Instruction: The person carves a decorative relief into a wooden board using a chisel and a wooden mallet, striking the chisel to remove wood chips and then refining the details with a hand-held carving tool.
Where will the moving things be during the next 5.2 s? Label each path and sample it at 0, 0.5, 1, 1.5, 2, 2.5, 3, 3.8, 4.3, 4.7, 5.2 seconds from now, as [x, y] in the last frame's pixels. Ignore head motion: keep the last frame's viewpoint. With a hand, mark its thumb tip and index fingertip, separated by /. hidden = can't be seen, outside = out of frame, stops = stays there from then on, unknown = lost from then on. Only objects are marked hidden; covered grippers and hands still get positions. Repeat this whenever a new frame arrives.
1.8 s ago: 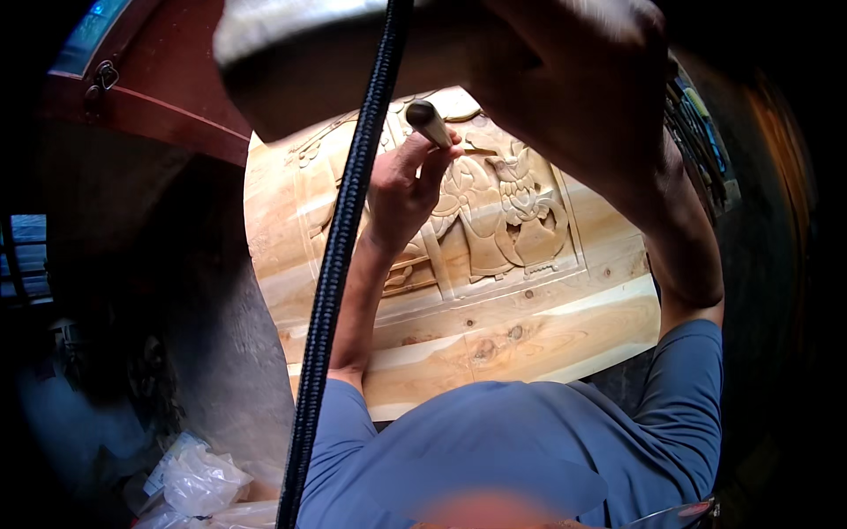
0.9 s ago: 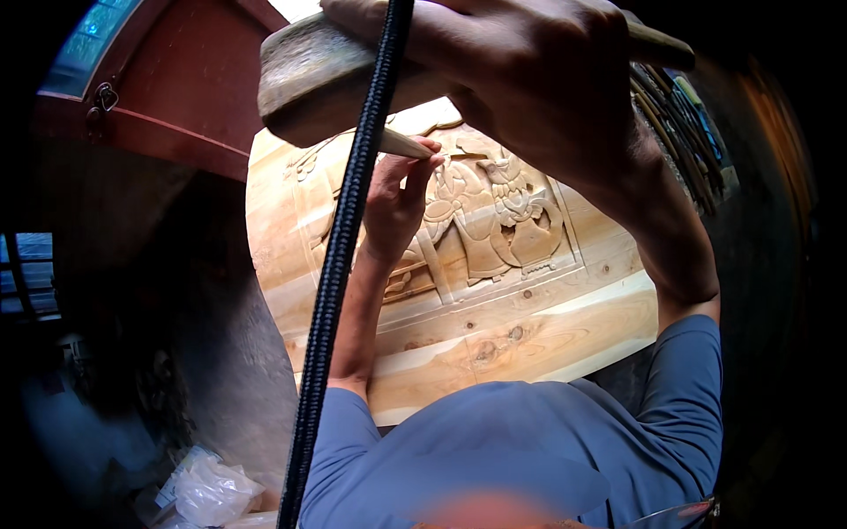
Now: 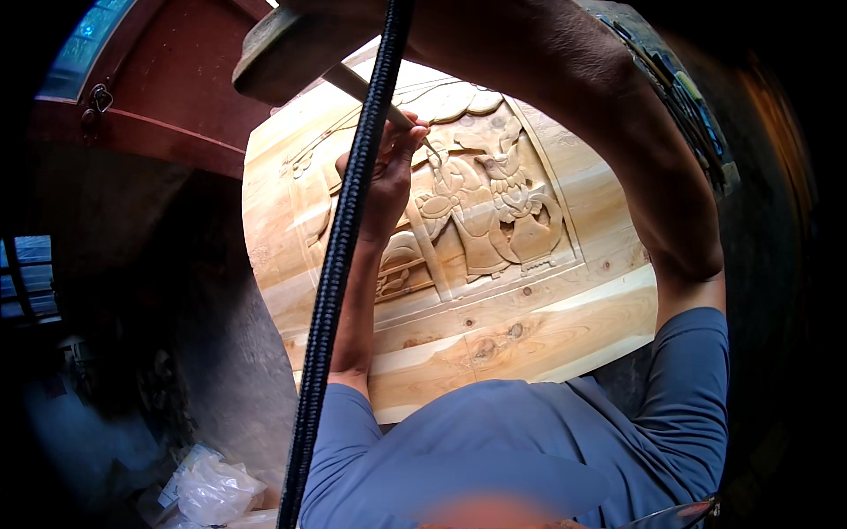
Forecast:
wooden mallet: [302, 42] [342, 44] [348, 39] [443, 93] [462, 101] [553, 55] [569, 137] [568, 141] stops
long wooden-handled chisel: [388, 111] [397, 119] [413, 122] [432, 148] [378, 137] [320, 131] [488, 249] [512, 295] [509, 294] [508, 297] [518, 310]
left hand: [419, 130]/[418, 119] [435, 146]/[434, 135] [446, 148]/[444, 135] [450, 157]/[443, 143] [446, 153]/[442, 140] [388, 141]/[379, 122] [456, 267]/[460, 247] [493, 306]/[502, 285] [492, 307]/[504, 286] [492, 307]/[504, 286] [500, 322]/[511, 301]
right hand: [363, 11]/outside [374, 6]/outside outside [398, 46]/outside [436, 59]/outside [539, 71]/[545, 8] [552, 148]/[575, 103] [556, 156]/[578, 111] [555, 158]/[576, 111] [559, 160]/[575, 106] [560, 162]/[583, 110]

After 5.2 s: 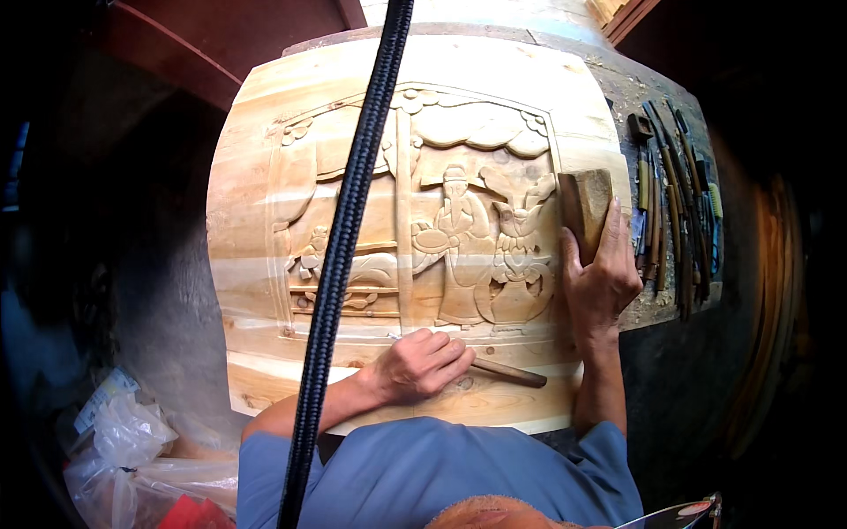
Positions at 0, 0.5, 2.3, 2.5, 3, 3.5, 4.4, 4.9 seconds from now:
wooden mallet: [589, 225] [585, 222] [631, 257] [630, 258] [652, 264] [715, 242] [703, 235] [691, 230]
long wooden-handled chisel: [472, 361] [461, 365] [573, 204] [572, 202] stops
left hand: [451, 366]/[468, 351] [439, 367]/[454, 353] [573, 219]/[566, 194] [573, 218]/[566, 193] [573, 217]/[563, 195] [575, 213]/[564, 191] [563, 207]/[562, 196] [572, 203]/[566, 193]
right hand: [569, 232]/[619, 197] [567, 235]/[615, 199] [649, 235]/[636, 203] [646, 235]/[634, 202] [664, 235]/[669, 205] [688, 225]/[715, 214] [683, 221]/[700, 212] [667, 222]/[684, 213]

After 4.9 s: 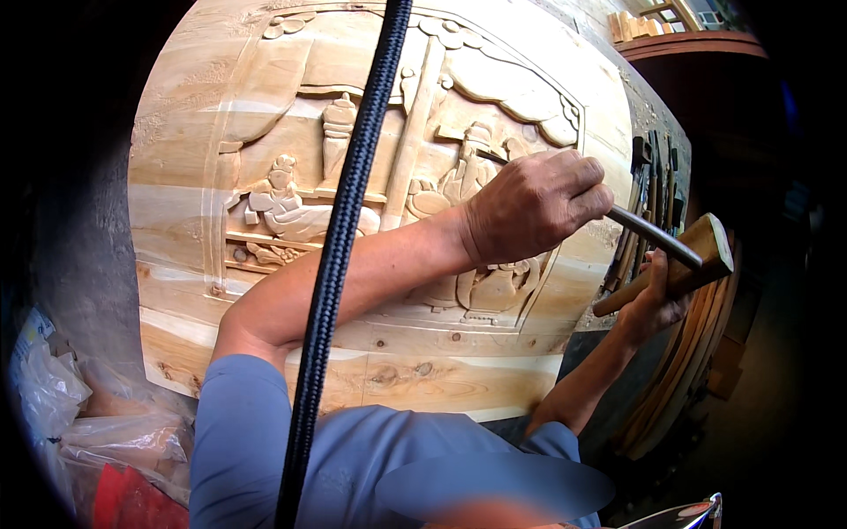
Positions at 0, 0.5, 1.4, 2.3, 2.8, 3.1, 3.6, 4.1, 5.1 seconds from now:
wooden mallet: [675, 268] [677, 266] [728, 211] [697, 251] [700, 256] [723, 276] [722, 283] [711, 272] [734, 217]
long wooden-handled chisel: [598, 206] [601, 193] [608, 148] [610, 199] [608, 194] [606, 204] [611, 223] [610, 200] [612, 167]
left hand: [598, 213]/[600, 202] [599, 202]/[592, 192] [579, 152]/[601, 137] [599, 205]/[618, 190] [597, 208]/[609, 183] [592, 214]/[601, 190] [602, 229]/[630, 209] [598, 212]/[614, 187] [591, 180]/[615, 155]
right hand: [657, 253]/[671, 250] [659, 246]/[674, 241] [703, 195]/[734, 192] [680, 234]/[697, 224] [682, 235]/[703, 229] [698, 256]/[737, 262] [703, 257]/[724, 262] [690, 247]/[718, 245] [699, 205]/[732, 204]

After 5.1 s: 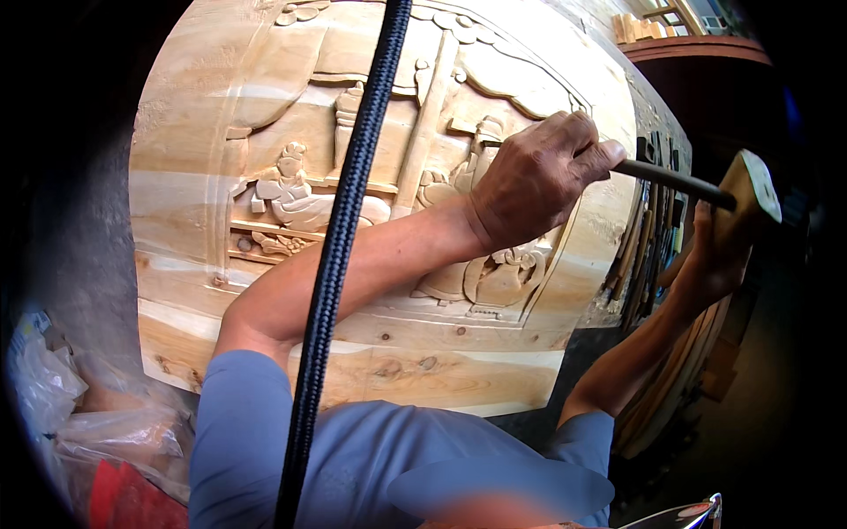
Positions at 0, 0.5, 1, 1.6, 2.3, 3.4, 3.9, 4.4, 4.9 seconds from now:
wooden mallet: [735, 218] [704, 246] [689, 231] [690, 211] [681, 194] hidden hidden hidden [114, 415]
long wooden-handled chisel: [619, 165] [548, 70] [368, 29] [354, 74] [355, 77] [303, 72] hidden hidden hidden
left hand: [598, 177]/[623, 154] [537, 105]/[546, 84] [432, 105]/[430, 85] [455, 119]/[445, 107] [457, 121]/[449, 112] [460, 125]/[453, 113] [422, 143]/[389, 89] [410, 168]/[399, 125] [430, 206]/[419, 152]
right hand: [700, 206]/[732, 206] [714, 225]/[720, 211] [682, 205]/[686, 201] [665, 189]/[675, 177] [654, 177]/[663, 168] unknown

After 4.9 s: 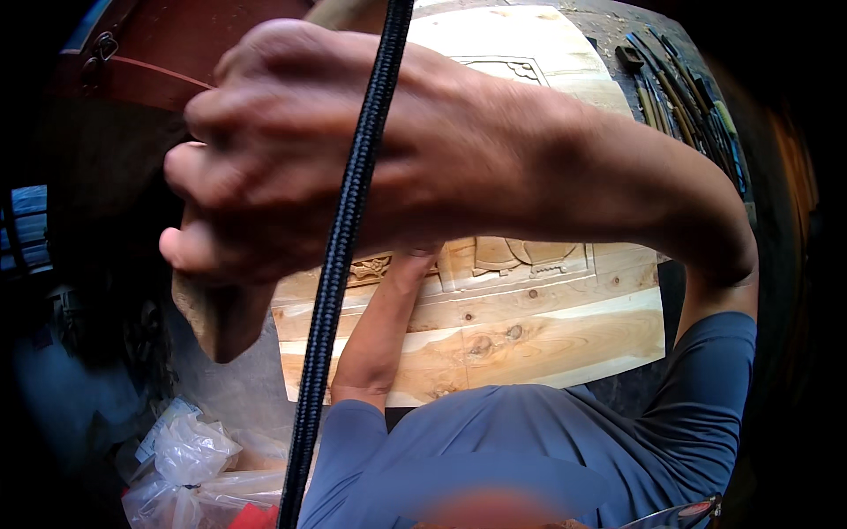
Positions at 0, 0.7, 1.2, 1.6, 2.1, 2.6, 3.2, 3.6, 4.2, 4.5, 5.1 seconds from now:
wooden mallet: [232, 271] [292, 206] [291, 217] [291, 211] [267, 207] [233, 134] [202, 157] [246, 118] [270, 136] [271, 138] [261, 148]
long wooden-handled chisel: hidden hidden hidden hidden hidden [364, 111] [357, 130] [343, 167] [348, 173] stops
left hand: [451, 205]/[414, 174] [421, 184]/[393, 154] [448, 187]/[387, 155] [445, 182]/[386, 152] [437, 160]/[404, 142] [437, 123]/[431, 121] [448, 135]/[434, 128] [416, 139]/[400, 138] [425, 148]/[418, 145] stops
right hand: [273, 142]/[259, 136] [304, 134]/[299, 114] [303, 137]/[303, 106] [290, 152]/[296, 117] [295, 125]/[298, 99] [246, 54]/[249, 39] [248, 50]/[254, 39] [310, 33]/[316, 26] [320, 59]/[323, 53] [318, 64]/[326, 58] [308, 77]/[310, 61]

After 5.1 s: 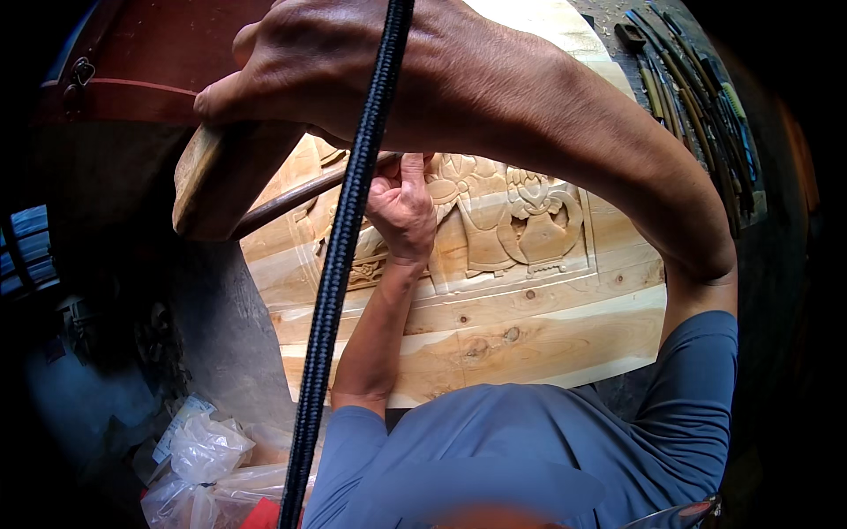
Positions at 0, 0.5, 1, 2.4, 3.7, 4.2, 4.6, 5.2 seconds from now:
wooden mallet: [238, 161] [247, 186] [302, 74] [598, 121] [592, 139] stops
long wooden-handled chisel: [331, 180] hidden hidden [495, 268] hidden hidden hidden hidden
left hand: [418, 146]/[404, 140] [427, 168]/[414, 155] [431, 163]/[418, 154] [458, 271]/[464, 255] [475, 225]/[478, 205] stops
right hand: [262, 94]/[263, 75] [252, 113]/[239, 93] [267, 135]/[246, 117] [601, 178]/[596, 144] [695, 158]/[700, 167] [673, 141]/[680, 150] [663, 143]/[674, 150] [674, 139]/[679, 146]

